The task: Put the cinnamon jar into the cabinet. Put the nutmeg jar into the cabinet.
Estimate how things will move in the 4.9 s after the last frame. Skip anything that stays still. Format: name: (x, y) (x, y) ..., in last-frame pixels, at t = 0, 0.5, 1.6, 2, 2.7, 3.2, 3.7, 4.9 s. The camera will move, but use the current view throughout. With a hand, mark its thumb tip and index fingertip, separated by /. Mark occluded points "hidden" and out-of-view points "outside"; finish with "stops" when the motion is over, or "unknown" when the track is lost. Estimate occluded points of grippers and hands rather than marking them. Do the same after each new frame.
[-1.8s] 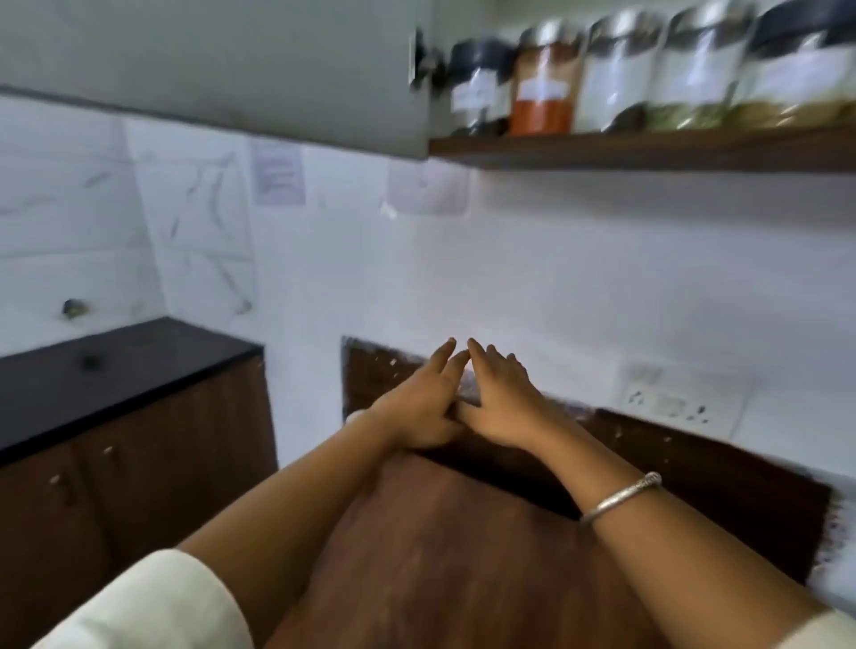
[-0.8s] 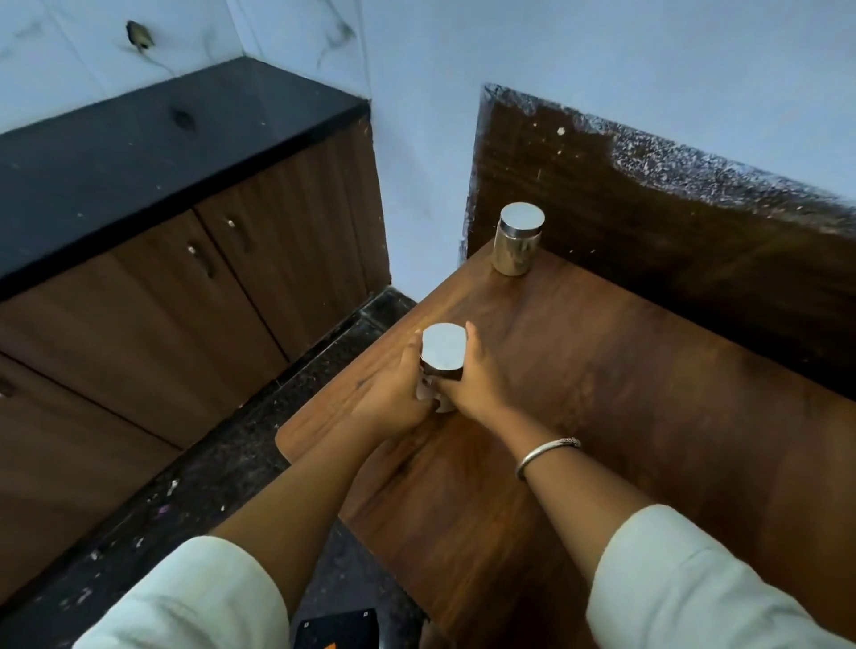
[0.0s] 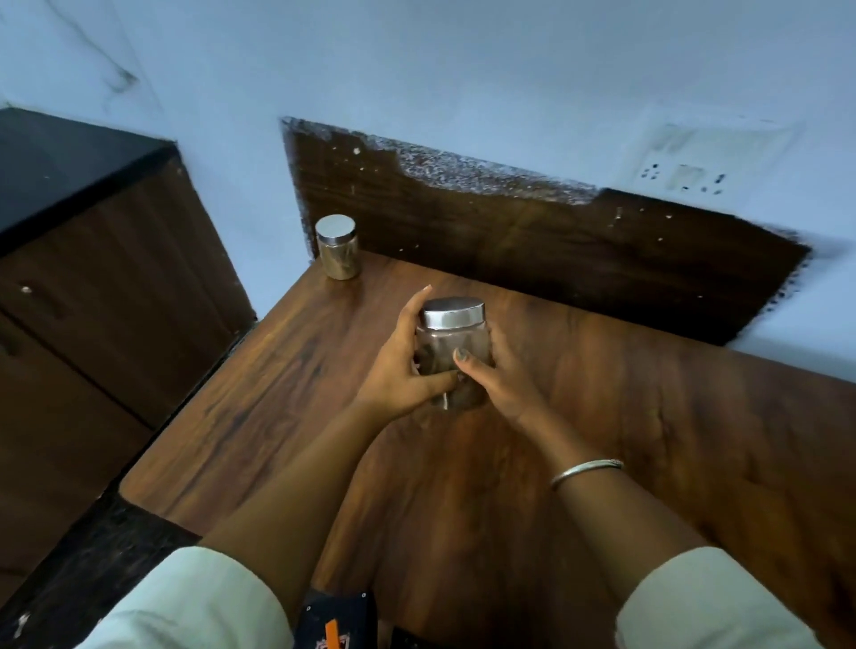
steel-lidded cinnamon jar: (453, 353) (591, 355) (721, 333) (847, 305) outside hidden hidden hidden
left hand: (462, 371)/(433, 284) (597, 408)/(560, 293) (693, 392)/(684, 274) (793, 373)/(794, 229) outside unknown
right hand: (447, 350)/(461, 318) (576, 360)/(595, 323) (695, 372)/(738, 305) (818, 368)/outside unknown

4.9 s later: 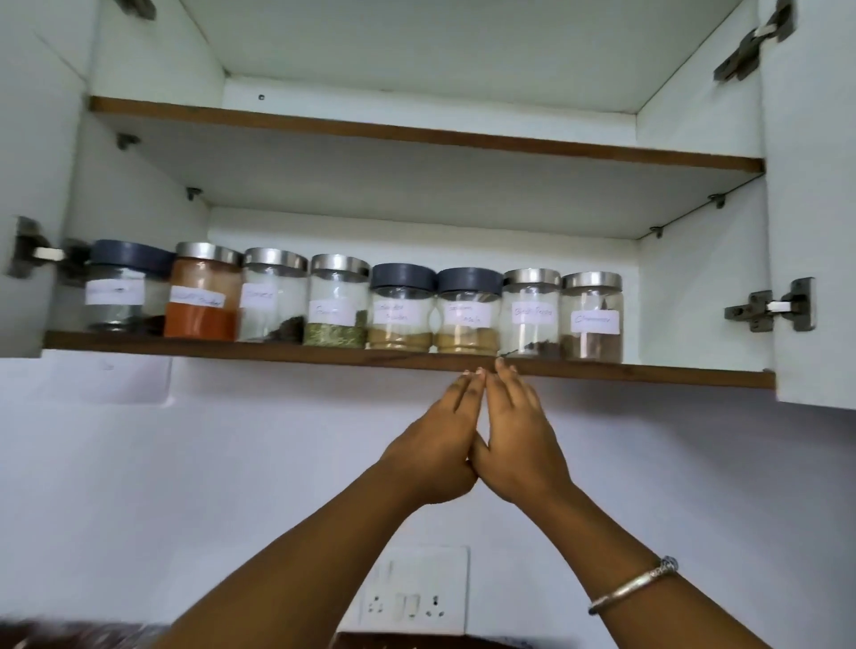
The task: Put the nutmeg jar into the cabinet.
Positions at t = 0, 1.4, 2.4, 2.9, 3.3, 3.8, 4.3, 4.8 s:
steel-lidded cinnamon jar: hidden outside outside outside outside outside outside (703, 583)
left hand: (475, 451)/(481, 364) outside outside outside outside outside outside/(459, 608) (640, 602)/(618, 500)
right hand: (463, 418)/(481, 363) outside outside outside outside outside outside (669, 639)/(724, 547)

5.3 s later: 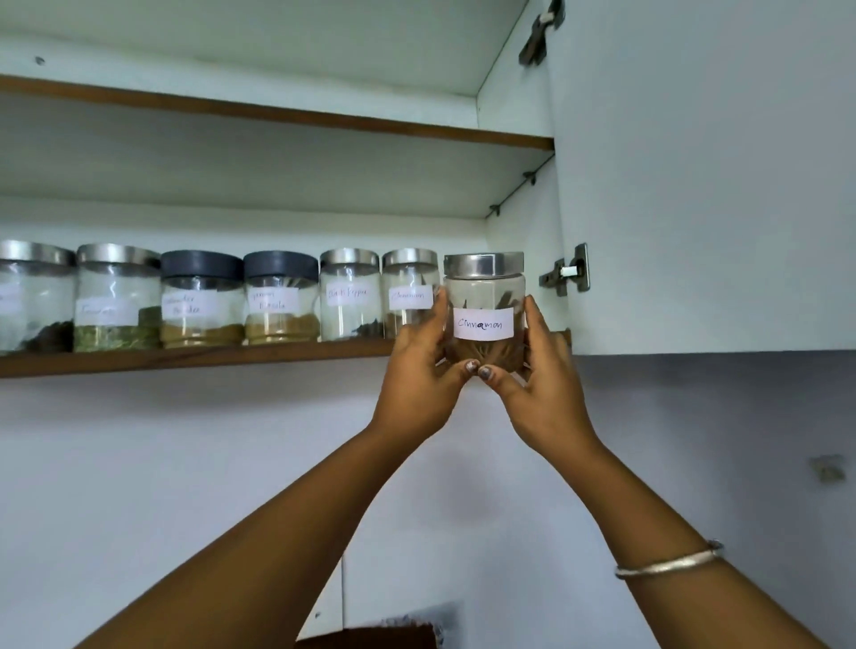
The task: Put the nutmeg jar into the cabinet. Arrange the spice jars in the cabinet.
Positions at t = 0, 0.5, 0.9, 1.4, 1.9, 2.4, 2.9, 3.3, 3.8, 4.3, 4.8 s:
steel-lidded cinnamon jar: (484, 314) (490, 281) (483, 288) (475, 292) stops
left hand: (469, 359)/(443, 277) (477, 331)/(464, 270) (474, 346)/(468, 290) (468, 348)/(465, 311) (370, 276)/(372, 246) (341, 282)/(357, 229) (302, 272)/(330, 216) (134, 243)/(164, 193) outside outside outside
right hand: (479, 364)/(529, 290) (495, 318)/(523, 262) (488, 323)/(505, 291) (485, 324)/(500, 326) (406, 264)/(435, 225) (389, 270)/(394, 247) (385, 268)/(399, 228) (252, 270)/(269, 220) (173, 272)/(166, 251) (79, 276)/(114, 229) outside/(1, 206)

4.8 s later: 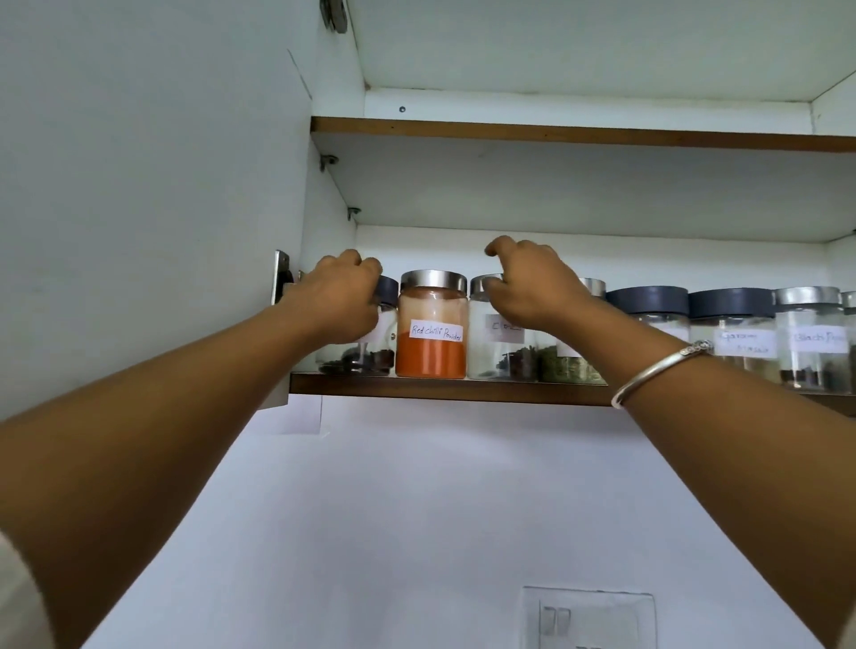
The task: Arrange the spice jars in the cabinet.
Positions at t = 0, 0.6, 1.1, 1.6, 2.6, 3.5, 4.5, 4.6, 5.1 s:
dark-lidded black pepper jar: (358, 335) (359, 326) (368, 334) (377, 344) (373, 328) stops
red chilli powder jar: (432, 325) (433, 328) (426, 334) (419, 340) (428, 349) stops
steel-lidded cloves jar: (503, 337) (503, 337) (503, 337) (503, 337) (503, 337) (505, 333) (484, 337) (481, 337) (471, 341)
green fennel seed jar: (572, 348) (572, 348) (572, 348) (572, 348) (572, 348) (578, 335) (546, 342) (541, 343) (523, 346)
left hand: (368, 297)/(375, 266) (362, 284)/(380, 271) (361, 296)/(364, 286) (368, 308)/(369, 308) (387, 322)/(385, 276) (522, 277)/(522, 280) (495, 291)/(495, 291) (492, 293)/(493, 293) (468, 299)/(484, 300)
right hand: (481, 276)/(489, 241) (412, 281)/(421, 264) (415, 292)/(421, 291) (407, 303)/(414, 304) (393, 324)/(397, 274) (570, 283)/(581, 291) (535, 298)/(545, 299) (529, 301)/(541, 301) (510, 309)/(525, 312)

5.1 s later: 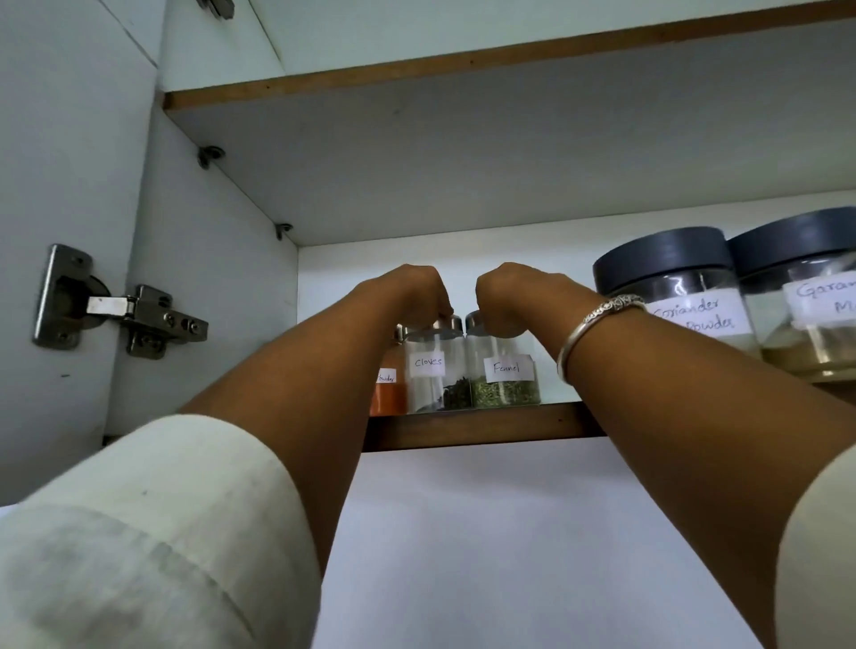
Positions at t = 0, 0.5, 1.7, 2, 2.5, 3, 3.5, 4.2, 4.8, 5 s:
steel-lidded cloves jar: (436, 365) (436, 366) hidden hidden hidden (431, 345) stops
green fennel seed jar: (502, 361) (499, 363) (492, 336) stops
dark-lidded coriander powder jar: (675, 294) (675, 294) (675, 294) (691, 314) (647, 325) (585, 347) (565, 353) (567, 358) (541, 324) (541, 324)
dark-lidded garam masala jar: (807, 294) (807, 294) (807, 294) (813, 306) (774, 315) (692, 338) (654, 347) (640, 352) (646, 358) (646, 358)
left hand: (423, 310)/(448, 310) (426, 325)/(437, 328) (682, 280)/(650, 243) (722, 272)/(694, 247) (652, 255)/(648, 268) (581, 302)/(588, 305) (562, 322)/(568, 325) (571, 345)/(568, 337) (644, 360)/(627, 275) (728, 353)/(695, 260)
right hand: (481, 317)/(497, 315) (502, 337)/(501, 340) (651, 222)/(645, 209) (844, 240)/(800, 237) (815, 243)/(773, 256) (700, 301)/(709, 302) (655, 317)/(668, 322) (658, 340)/(638, 323) (632, 333)/(617, 277) (693, 296)/(671, 236)

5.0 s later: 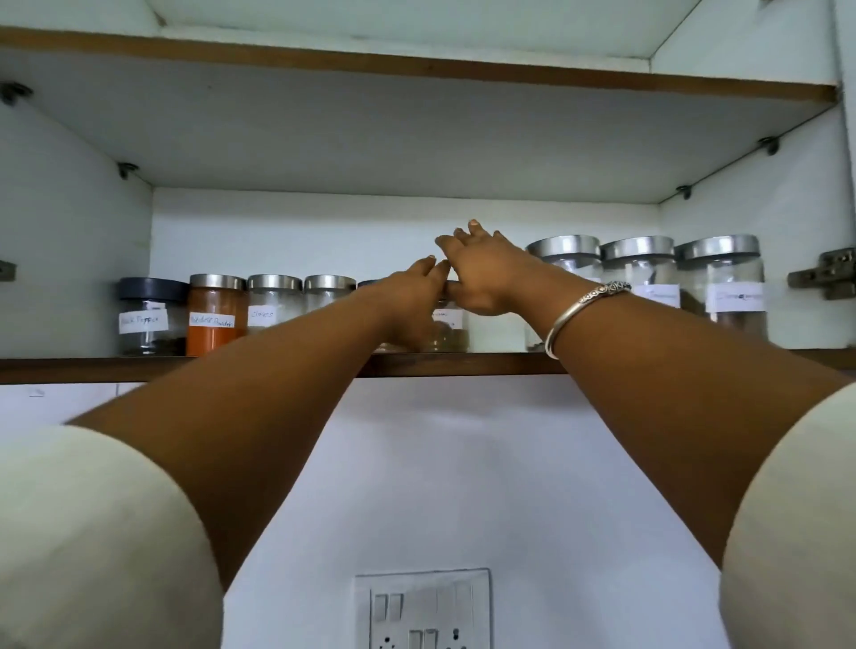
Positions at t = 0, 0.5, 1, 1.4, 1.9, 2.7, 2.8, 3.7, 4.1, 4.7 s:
steel-lidded cinnamon jar: (643, 286) (643, 286) (626, 299) (586, 306) (562, 311) (545, 311) (545, 310) (548, 313) (573, 316) (573, 316)
steel-lidded black pepper jar: (567, 265) (567, 265) (568, 299) (537, 307) (516, 313) (515, 317) (516, 315) (524, 321) (569, 299) (569, 299)
left hand: (450, 327)/(452, 255) (591, 291)/(579, 212) (563, 236)/(555, 240) (528, 255)/(521, 259) (502, 280)/(496, 283) (498, 297)/(503, 288) (498, 297)/(504, 289) (515, 301)/(513, 287) (566, 323)/(558, 277) (619, 326)/(601, 350)
right hand: (436, 283)/(441, 233) (601, 245)/(601, 211) (630, 250)/(616, 244) (587, 268)/(577, 262) (569, 284)/(578, 289) (566, 302)/(549, 293) (563, 306)/(548, 293) (551, 323)/(525, 272) (568, 305)/(560, 276) (706, 268)/(699, 233)

